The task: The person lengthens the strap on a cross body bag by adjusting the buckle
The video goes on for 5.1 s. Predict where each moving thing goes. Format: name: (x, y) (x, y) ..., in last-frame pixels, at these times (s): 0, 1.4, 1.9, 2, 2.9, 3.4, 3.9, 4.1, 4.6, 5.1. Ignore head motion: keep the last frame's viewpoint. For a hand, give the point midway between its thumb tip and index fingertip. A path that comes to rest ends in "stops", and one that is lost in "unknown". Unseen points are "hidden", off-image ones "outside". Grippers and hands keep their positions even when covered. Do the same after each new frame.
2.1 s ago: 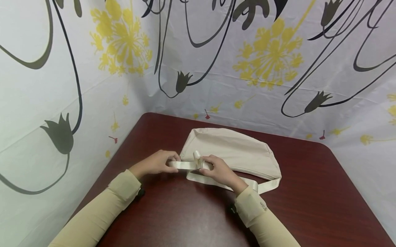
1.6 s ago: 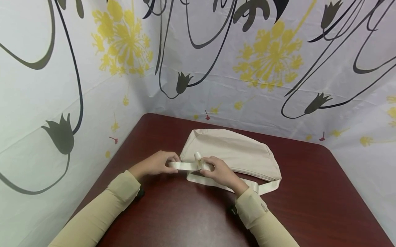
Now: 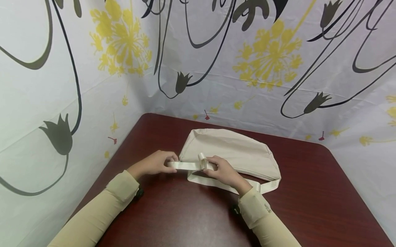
right hand: (205, 168) (209, 168) (210, 167) (211, 168) (214, 166) (216, 166) (217, 166) (218, 166) (219, 166) (221, 165)

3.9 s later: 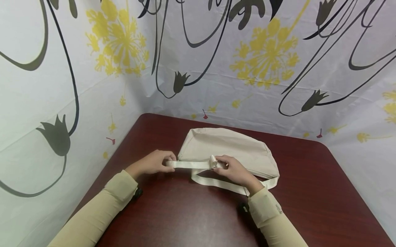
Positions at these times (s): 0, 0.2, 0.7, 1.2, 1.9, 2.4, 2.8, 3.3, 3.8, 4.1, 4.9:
left hand: (178, 167) (178, 167) (178, 168) (177, 167) (177, 166) (176, 167) (176, 167) (175, 167) (175, 167) (184, 165) (212, 172)
right hand: (216, 165) (217, 164) (218, 164) (220, 164) (222, 163) (223, 163) (225, 163) (225, 163) (226, 163) (220, 165) (212, 168)

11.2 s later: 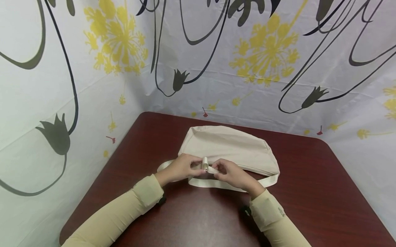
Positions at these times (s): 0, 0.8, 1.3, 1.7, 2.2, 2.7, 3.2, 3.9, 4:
right hand: (216, 173) (214, 172) (215, 179) (216, 174) (215, 174) (215, 174) (212, 170) stops

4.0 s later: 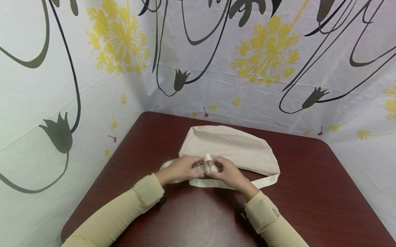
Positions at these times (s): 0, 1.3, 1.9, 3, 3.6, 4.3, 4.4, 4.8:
left hand: (209, 171) (202, 175) stops
right hand: (210, 168) (213, 168) (214, 167) (218, 164) stops

